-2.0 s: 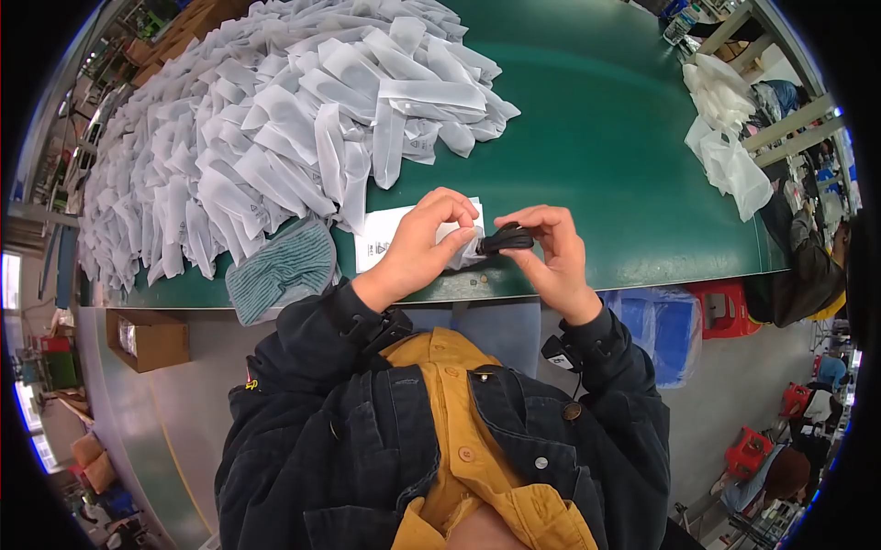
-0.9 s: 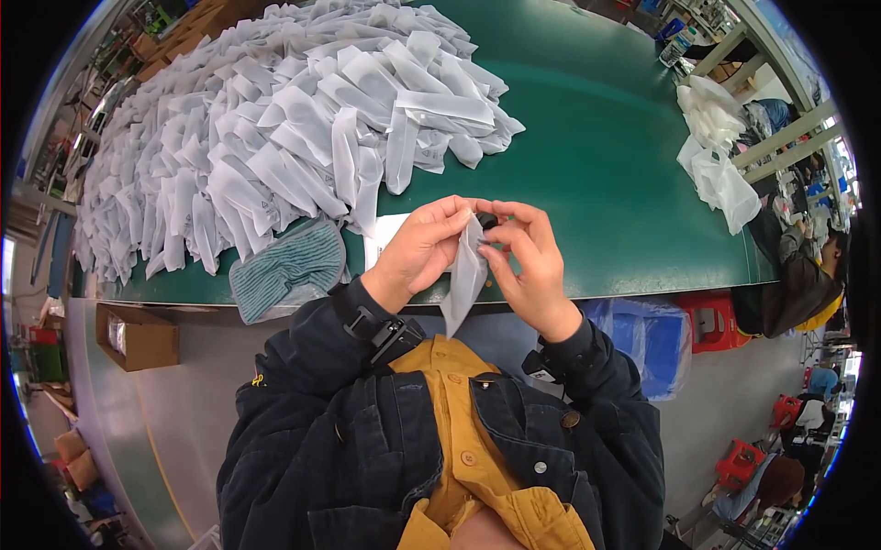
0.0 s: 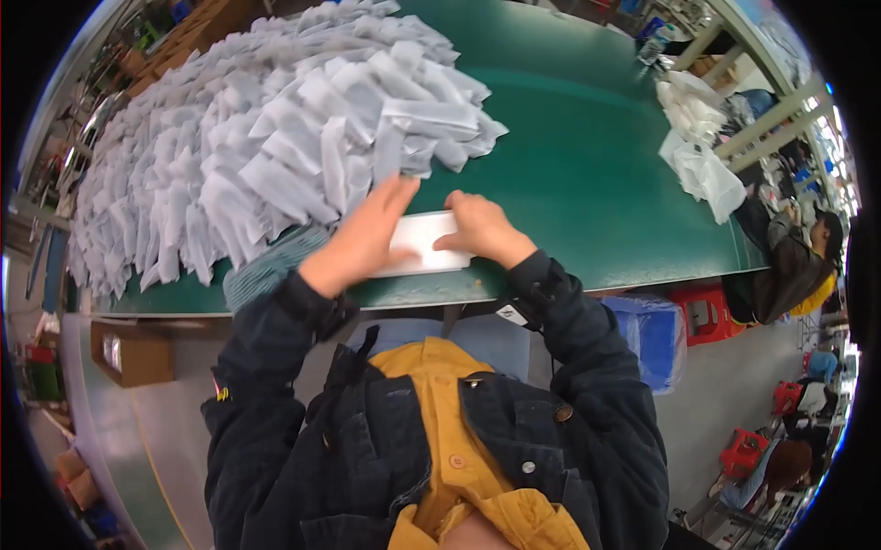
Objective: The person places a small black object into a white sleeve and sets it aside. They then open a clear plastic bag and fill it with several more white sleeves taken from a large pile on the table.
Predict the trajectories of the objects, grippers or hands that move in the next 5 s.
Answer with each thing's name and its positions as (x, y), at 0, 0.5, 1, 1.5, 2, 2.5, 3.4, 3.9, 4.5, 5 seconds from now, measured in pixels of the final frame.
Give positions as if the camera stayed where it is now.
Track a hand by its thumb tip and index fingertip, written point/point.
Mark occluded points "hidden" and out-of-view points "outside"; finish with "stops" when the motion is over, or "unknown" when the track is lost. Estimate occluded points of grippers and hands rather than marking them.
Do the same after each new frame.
stack of flat empty white sleeves: (420, 243) (476, 250) (641, 180) (679, 179) stops
left hand: (411, 257)/(413, 183) (427, 283)/(446, 217) (469, 260)/(481, 201) (514, 291)/(490, 254) (443, 328)/(411, 309) (267, 312)/(220, 291) (316, 222)/(292, 188) (239, 275)/(232, 256) (152, 319)/(149, 306) (90, 289)/(94, 251)
right hand: (437, 242)/(444, 210) (476, 249)/(471, 229) (651, 206)/(657, 201) (648, 187)/(655, 178) (531, 156)/(527, 142) (397, 221)/(403, 171) (383, 191)/(358, 140) unknown

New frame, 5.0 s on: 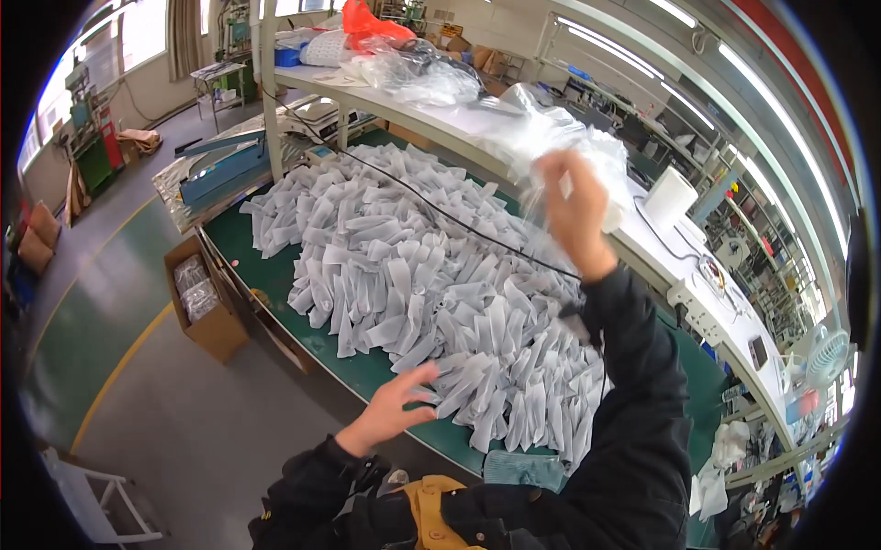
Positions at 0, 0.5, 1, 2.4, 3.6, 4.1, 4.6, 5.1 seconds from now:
teal striped cloth: (523, 472) (523, 472) (523, 472) (522, 471) (665, 519) (683, 505) stops
clear plastic bag: (546, 154) (518, 339) (596, 473) (569, 521) (653, 489) (663, 472) (660, 459) (673, 453)
left hand: (435, 411)/(433, 365) (521, 369)/(527, 347) (599, 463)/(606, 442) outside (671, 476)/(669, 474) (669, 474)/(673, 471) (643, 484)/(651, 468) (604, 479)/(611, 458)
right hand: (545, 168)/(543, 164) (528, 423)/(544, 405) (628, 475)/(625, 468) (524, 462)/(526, 452) (677, 528)/(688, 518) (694, 461)/(694, 460) (667, 496)/(680, 477) (623, 424)/(617, 412)

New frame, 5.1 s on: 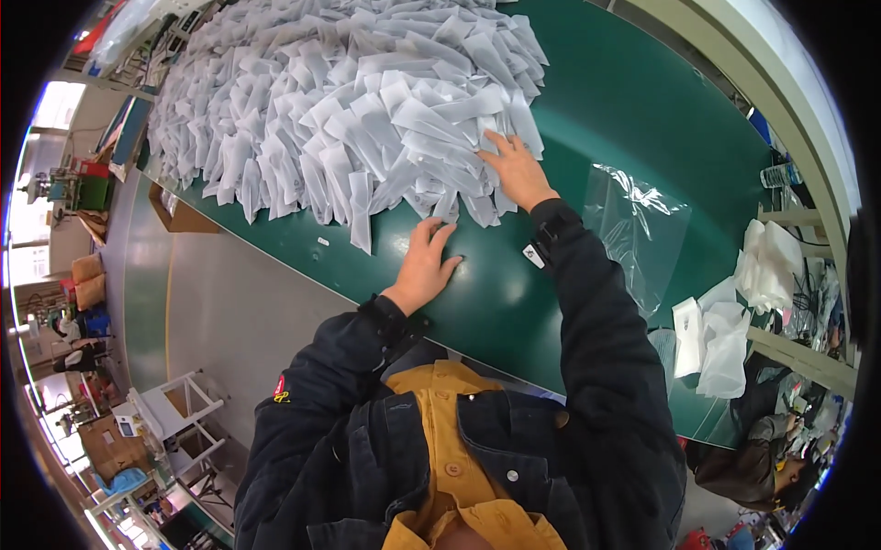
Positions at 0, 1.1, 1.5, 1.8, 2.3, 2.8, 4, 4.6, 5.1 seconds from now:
bunch of filled white sleeves: hidden (472, 310) (484, 329) (478, 318) (473, 311) (476, 312) (477, 321) (479, 327) (480, 313)
white sleeve: hidden (502, 264) (484, 289) hidden hidden hidden hidden hidden hidden
white sleeve: hidden (462, 246) (462, 246) (462, 246) (473, 293) hidden hidden hidden hidden
white sleeve: hidden hidden hidden hidden hidden hidden (479, 191) (501, 206) (494, 284)
left hand: (456, 262)/(453, 225) (449, 326)/(457, 304) (469, 325)/(478, 312) (464, 326)/(471, 313) (461, 320)/(469, 294) (461, 335)/(478, 297) (463, 334)/(479, 302) (460, 344)/(478, 303) (462, 327)/(483, 291)
right hand: (505, 170)/(478, 149) (527, 248)/(519, 237) (512, 305)/(514, 300) (513, 305)/(506, 299) (511, 281)/(495, 274) (505, 190)/(483, 174) (513, 300)/(501, 292) (523, 219)/(523, 196) (505, 312)/(507, 277)

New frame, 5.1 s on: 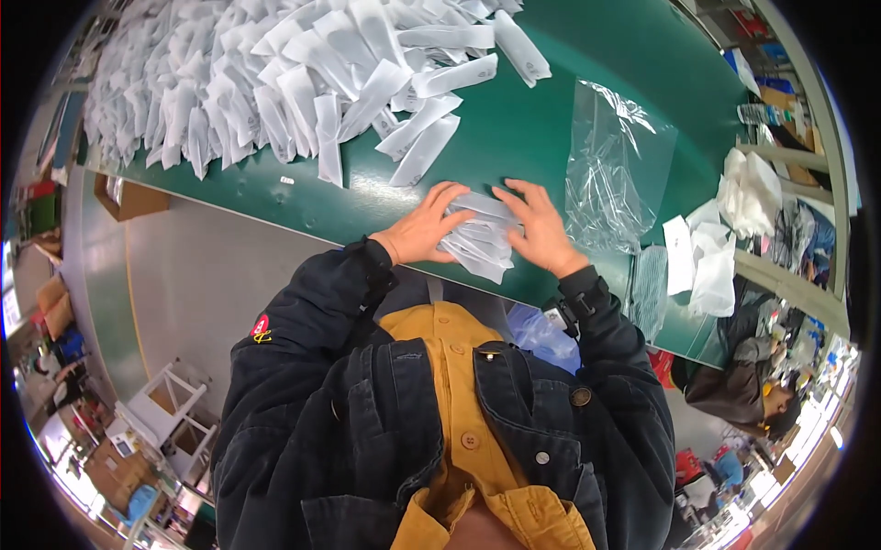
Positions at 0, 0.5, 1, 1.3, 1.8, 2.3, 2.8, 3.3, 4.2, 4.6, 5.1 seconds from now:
clear plastic bag: (617, 168) (617, 168) (634, 180) (608, 179) (633, 194) stops
bunch of filled white sleeves: (478, 238) (482, 226) (600, 257) (604, 189) (649, 160) (646, 171) stops
bunch of filled white sleeves: hidden hidden hidden hidden hidden (435, 152) (447, 210) (465, 228) (473, 229) (474, 225) (475, 222)
white sleeve: hidden hidden hidden hidden hidden (433, 125) (448, 176) (444, 186) hidden hidden hidden
white sleeve: hidden hidden hidden hidden hidden hidden (453, 76) (453, 76) (464, 106) (474, 159) (478, 207)
left hand: (454, 257)/(476, 215) (471, 217)/(479, 193) (567, 225)/(569, 215) (573, 266)/(580, 266) (563, 274)/(572, 268) (415, 180)/(416, 150) (410, 224)/(414, 197) (435, 243)/(436, 225) (443, 241)/(456, 213) stops
right hand: (500, 237)/(500, 199) (473, 258)/(488, 208) (579, 278)/(615, 253) (569, 193)/(592, 182) (620, 160)/(660, 162) (626, 267)/(632, 262) (472, 184)/(472, 164) (469, 198)/(473, 181) (448, 107)/(457, 90) (488, 183)/(478, 159) (459, 103)/(446, 92)

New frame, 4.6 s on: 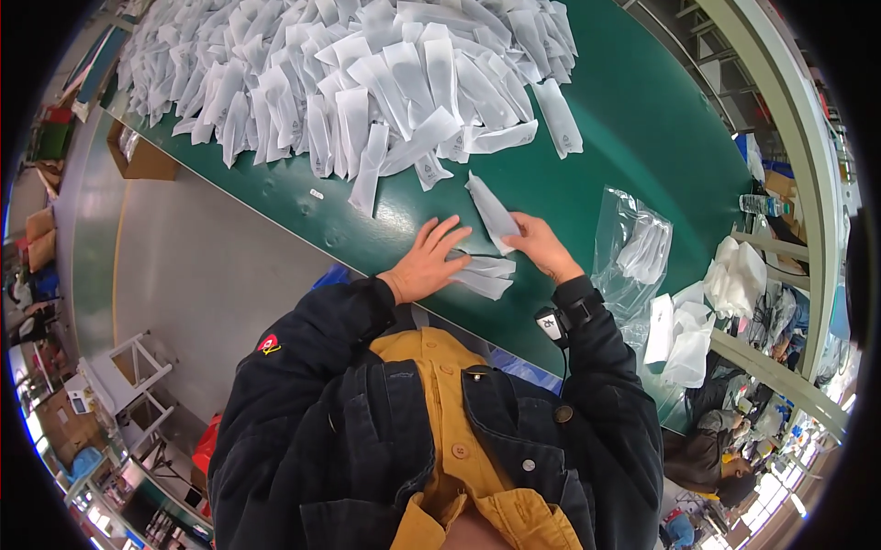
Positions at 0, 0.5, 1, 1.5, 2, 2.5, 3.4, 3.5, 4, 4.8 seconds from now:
clear plastic bag: (630, 258) (630, 258) (630, 258) (630, 258) (630, 258) (630, 258) (632, 273) (634, 274) (599, 260) (606, 226)
bunch of filled white sleeves: (482, 275) (482, 271) (490, 266) (497, 273) (499, 272) (494, 265) (597, 342) (596, 308) (589, 215) (593, 203)
white sleeve: (491, 213) (487, 258) hidden hidden hidden hidden hidden hidden hidden hidden
white sleeve: (502, 137) (502, 137) (489, 236) hidden hidden hidden hidden hidden hidden hidden
white sleeve: (557, 118) (557, 118) (557, 118) (557, 143) (502, 204) hidden hidden hidden hidden hidden
left hand: (451, 280)/(469, 259) (450, 284)/(466, 264) (462, 274)/(489, 248) (461, 289)/(489, 256) (465, 289)/(494, 249) (461, 283)/(494, 249) (577, 323)/(581, 313) (579, 313)/(580, 308) (549, 329)/(550, 327) (477, 168)/(479, 138)
right hand: (501, 238)/(495, 214) (490, 158)/(480, 145) (517, 239)/(507, 227) (538, 156)/(541, 145) (535, 215)/(533, 201) (492, 279)/(500, 237) (573, 358)/(609, 341) (575, 327)/(609, 305) (562, 232)/(603, 233) (585, 318)/(591, 321)

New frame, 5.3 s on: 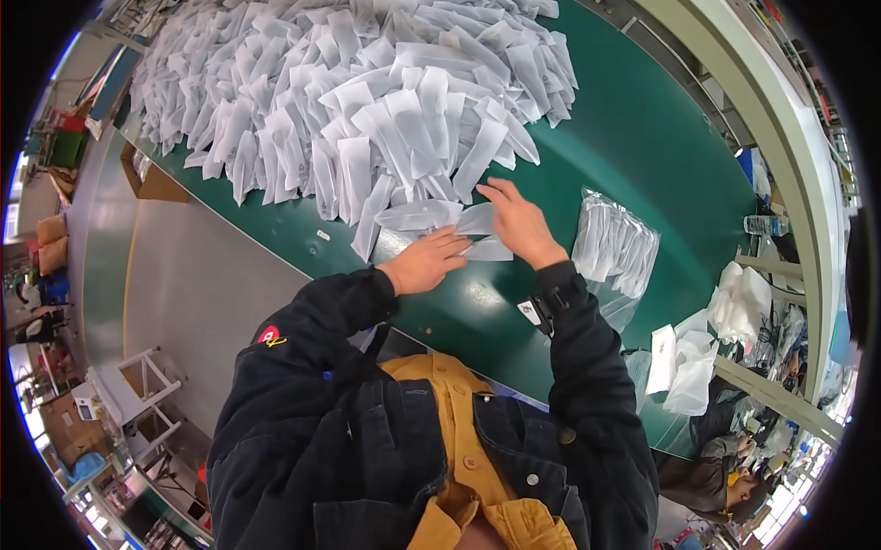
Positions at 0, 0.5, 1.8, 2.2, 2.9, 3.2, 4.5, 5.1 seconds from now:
bunch of filled white sleeves: (482, 250) (474, 283) (448, 304) (438, 295) (421, 296) (418, 280) (591, 267) (614, 260)
white sleeve: (476, 219) (473, 255) hidden hidden hidden hidden hidden hidden
white sleeve: hidden hidden (424, 221) (427, 254) hidden hidden hidden hidden
white sleeve: (370, 220) (370, 220) (370, 220) (370, 220) (372, 233) (408, 255) hidden hidden
left hand: (445, 268)/(466, 258) (446, 296)/(455, 278) (428, 321)/(437, 292) (415, 318)/(423, 287) (403, 315)/(403, 273) (404, 304)/(404, 261) (572, 346)/(577, 343) (524, 204)/(525, 181)
right hand: (501, 214)/(491, 194) (496, 271)/(504, 257) (435, 213)/(425, 205) (443, 273)/(448, 258) (414, 228)/(404, 219) (444, 267)/(437, 254) (575, 286)/(615, 280) (588, 317)/(616, 304)

